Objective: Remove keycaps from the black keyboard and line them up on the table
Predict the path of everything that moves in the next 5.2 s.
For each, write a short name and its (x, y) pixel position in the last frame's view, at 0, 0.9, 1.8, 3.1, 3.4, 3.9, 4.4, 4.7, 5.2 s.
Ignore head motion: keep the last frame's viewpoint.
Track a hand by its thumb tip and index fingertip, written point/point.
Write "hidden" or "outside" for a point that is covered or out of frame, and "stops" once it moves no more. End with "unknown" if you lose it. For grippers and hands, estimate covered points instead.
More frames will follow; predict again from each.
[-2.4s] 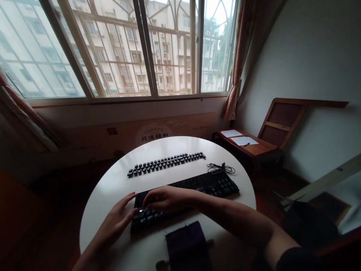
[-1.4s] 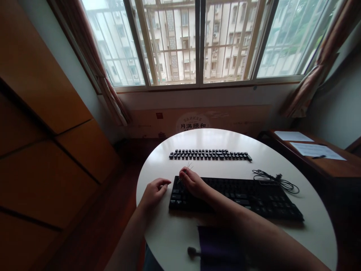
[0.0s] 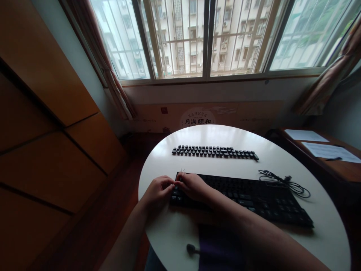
wire keycap puller: (180, 177) hidden (184, 172) (187, 172) (185, 172) stops
black keycap: hidden hidden (176, 182) (165, 174) (169, 157) stops
left hand: (175, 186)/(178, 186) (177, 187)/(178, 188) (174, 188)/(177, 184) (163, 175)/(165, 172) (167, 157)/(167, 156) (167, 157)/(168, 156) stops
right hand: (175, 184)/(176, 184) (172, 188)/(175, 185) (177, 178)/(178, 180) (181, 175)/(183, 178) (179, 176)/(181, 179) stops

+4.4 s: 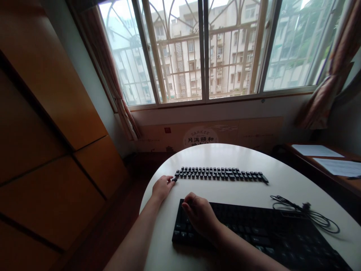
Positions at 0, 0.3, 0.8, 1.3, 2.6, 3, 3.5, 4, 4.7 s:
wire keycap puller: (187, 199) (187, 200) (188, 200) (187, 201) (188, 201) (188, 202) (189, 201) (194, 196) (195, 196)
left hand: (173, 181)/(173, 178) (173, 181)/(174, 179) (173, 183)/(175, 178) (174, 180)/(177, 179) (176, 180)/(173, 178) (176, 179)/(173, 180) (175, 179)/(173, 178) (182, 182)/(178, 190) (191, 197)/(190, 199)

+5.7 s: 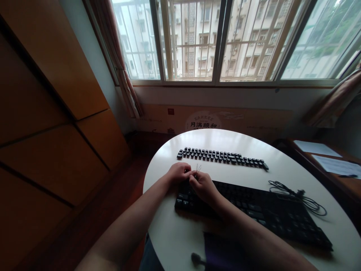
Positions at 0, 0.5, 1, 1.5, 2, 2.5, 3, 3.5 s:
wire keycap puller: (196, 171) (189, 178) (191, 177) (202, 169) (202, 168) (201, 169) (200, 169) (204, 168)
black keycap: hidden hidden hidden (193, 175) (193, 173) (179, 158) (175, 145) (185, 155)
left hand: (192, 173)/(189, 175) (192, 172)/(188, 175) (192, 173)/(188, 175) (194, 168)/(192, 171) (194, 176)/(192, 173) (180, 158)/(183, 157) (183, 145)/(183, 144) (184, 157)/(188, 154)
right hand: (191, 178)/(188, 181) (188, 185)/(188, 191) (189, 183)/(189, 189) (200, 164)/(199, 172) (200, 164)/(197, 170) (199, 164)/(197, 171) (197, 165)/(195, 171) (197, 166)/(194, 173)

